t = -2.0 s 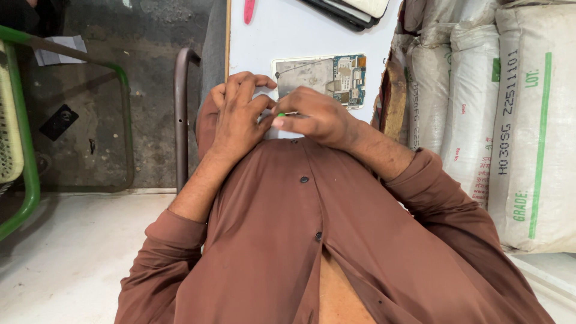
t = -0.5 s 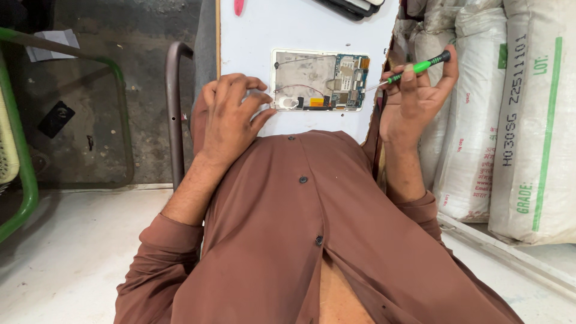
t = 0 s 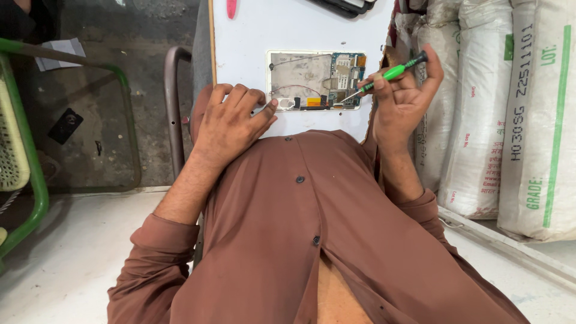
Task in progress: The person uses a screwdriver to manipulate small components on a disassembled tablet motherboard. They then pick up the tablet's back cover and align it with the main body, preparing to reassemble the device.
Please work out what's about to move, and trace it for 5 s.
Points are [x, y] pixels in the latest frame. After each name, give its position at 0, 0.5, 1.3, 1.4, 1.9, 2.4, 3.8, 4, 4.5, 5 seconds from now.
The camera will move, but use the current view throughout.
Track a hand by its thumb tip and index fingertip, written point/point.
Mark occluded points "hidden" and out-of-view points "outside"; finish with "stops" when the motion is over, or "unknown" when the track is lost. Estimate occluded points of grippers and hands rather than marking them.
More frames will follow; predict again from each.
green and black screwdriver: [384, 77] [379, 83] [279, 103] [278, 103] [273, 105] [272, 105] [263, 127] [264, 128] [268, 127] [385, 71]
left hand: [274, 115]/[274, 102] [272, 120]/[268, 108] [248, 104]/[252, 96] [247, 104]/[251, 98] [247, 102]/[249, 97] [247, 101]/[249, 96] [245, 105]/[248, 99] [247, 105]/[248, 98] [247, 105]/[248, 97] [249, 102]/[251, 92]
right hand: [380, 78]/[425, 51] [372, 84]/[420, 56] [273, 114]/[281, 96] [273, 114]/[281, 98] [270, 115]/[275, 101] [271, 107]/[258, 113] [267, 138]/[251, 140] [268, 129]/[253, 142] [267, 128]/[258, 144] [370, 78]/[401, 62]

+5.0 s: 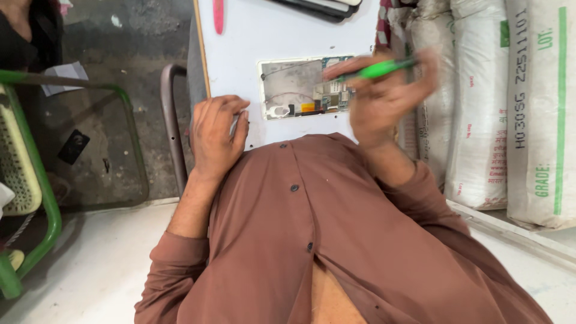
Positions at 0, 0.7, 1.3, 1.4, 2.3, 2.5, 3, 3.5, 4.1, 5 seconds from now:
green and black screwdriver: [371, 71] [407, 57] [380, 89] stops
tablet body with exposed motherboard: [305, 87] [316, 87] [320, 92] [318, 93] [316, 88] [317, 89] [318, 88] [317, 86] [317, 89] [313, 89]
left hand: [244, 113]/[245, 104] [266, 112]/[255, 112] [270, 107]/[264, 95] [273, 101]/[268, 94] [263, 105]/[262, 98] [264, 107]/[262, 102] [263, 109]/[262, 111] [264, 102]/[264, 98] [268, 96]/[252, 107] [258, 98]/[253, 100]
right hand: [357, 79]/[385, 61] [416, 54]/[414, 47] [359, 93]/[374, 81] [361, 92]/[364, 84] [369, 88]/[368, 83] stops

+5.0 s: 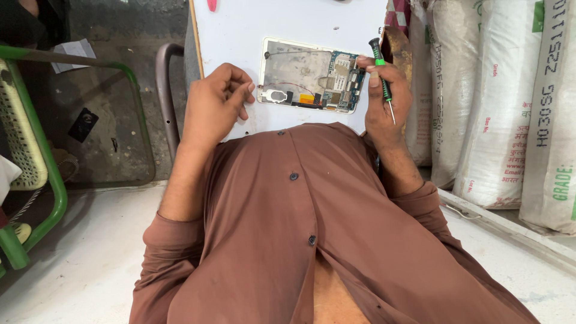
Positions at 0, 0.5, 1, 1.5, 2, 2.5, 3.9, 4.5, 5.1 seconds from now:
green and black screwdriver: [383, 81] [383, 79] [384, 79] [338, 86] [299, 97] [291, 99] [318, 93] [320, 94] [364, 87]
left hand: [252, 83]/[248, 85] [261, 88]/[254, 85] [262, 91]/[257, 89] [258, 101]/[256, 101] [269, 108]/[260, 97] [269, 106]/[262, 95] [273, 105]/[264, 91] [272, 103]/[264, 84] [265, 96]/[263, 87]
right hand: [371, 77]/[370, 70] [371, 77]/[369, 71] [370, 75]/[369, 69] [320, 95]/[309, 87] [288, 114]/[277, 98] [288, 107]/[287, 99] [303, 107]/[298, 95] [302, 105]/[298, 95] [335, 90]/[333, 74]

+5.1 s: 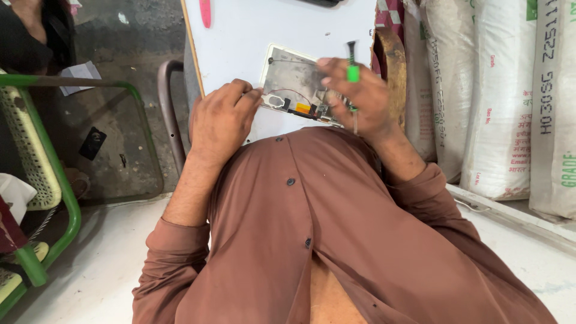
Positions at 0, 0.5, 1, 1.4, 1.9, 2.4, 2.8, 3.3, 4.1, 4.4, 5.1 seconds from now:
green and black screwdriver: [354, 86] [373, 96] [374, 98] [372, 95] [383, 71] [431, 73] [420, 25] outside outside outside hidden
tablet body with exposed motherboard: [308, 86] [312, 86] [307, 85] [306, 84] [297, 77] [299, 78] [291, 96] stops
white tablet back cover: hidden hidden hidden hidden hidden hidden outside outside outside [303, 22] outside
left hand: [259, 102]/[257, 94] [259, 96]/[253, 91] [242, 93]/[237, 77] [261, 115]/[241, 63] [264, 120]/[232, 50] [258, 119]/[224, 43] [264, 123]/[222, 43] [254, 102]/[224, 52] [260, 124]/[248, 95] [263, 138]/[254, 109] [248, 96]/[236, 62]
right hand: [326, 92]/[323, 77] [341, 130]/[346, 92] [339, 133]/[347, 95] [339, 125]/[346, 90] [345, 102]/[356, 67] [429, 68]/[415, 57] [372, 40]/[402, 1] [317, 6]/outside [338, 47]/outside [345, 65]/[357, 4] outside

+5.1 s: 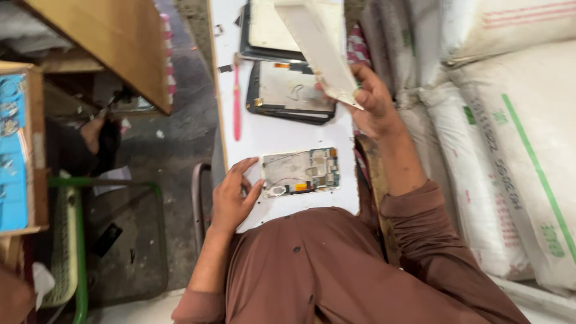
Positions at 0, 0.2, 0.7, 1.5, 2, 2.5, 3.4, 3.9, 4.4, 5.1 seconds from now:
green and black screwdriver: hidden hidden hidden [354, 156] [354, 153] [345, 146] [345, 146] [347, 150] [345, 152] [339, 152]
white tablet back cover: [317, 50] [355, 39] [377, 73] [309, 164] [299, 170] [293, 166] [298, 162] [307, 162] stops
left hand: [264, 181]/[256, 158] [261, 183]/[255, 162] [259, 179]/[253, 161] [287, 199]/[269, 141] [282, 206]/[267, 147] [281, 201]/[263, 143] [277, 203]/[270, 148] [278, 194]/[269, 149] [278, 187]/[275, 144] [268, 163]/[264, 141]
right hand: [359, 97]/[337, 71] [397, 84]/[335, 63] [414, 114]/[348, 88] [331, 196]/[341, 164] [331, 194]/[340, 163] [326, 187]/[333, 157] stops

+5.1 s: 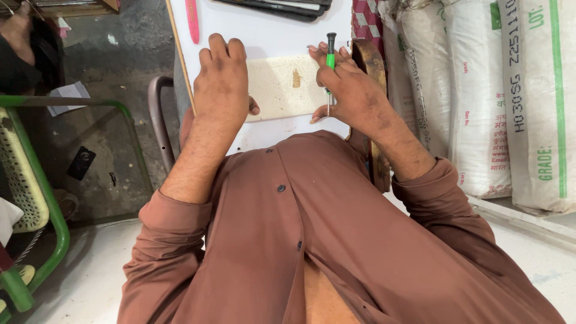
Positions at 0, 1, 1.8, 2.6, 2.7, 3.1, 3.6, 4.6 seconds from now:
green and black screwdriver: [329, 73] [342, 55] [352, 72] [353, 76] [355, 77] [364, 80] [355, 75] [357, 85]
white tablet back cover: [283, 87] [285, 88] [285, 89] [284, 88] [284, 89] [294, 90] [288, 97] [292, 103]
left hand: [241, 87]/[233, 56] [255, 112]/[224, 54] [257, 119]/[239, 61] [252, 112]/[237, 59] [254, 117]/[237, 63] [258, 108]/[245, 69] [250, 102]/[246, 92] [259, 111]/[256, 100]
right hand: [313, 122]/[324, 81] [310, 98]/[324, 56] [311, 114]/[331, 59] [315, 111]/[335, 75] [314, 112]/[337, 78] [319, 102]/[344, 82] [320, 93]/[330, 81] [323, 112]/[330, 90]

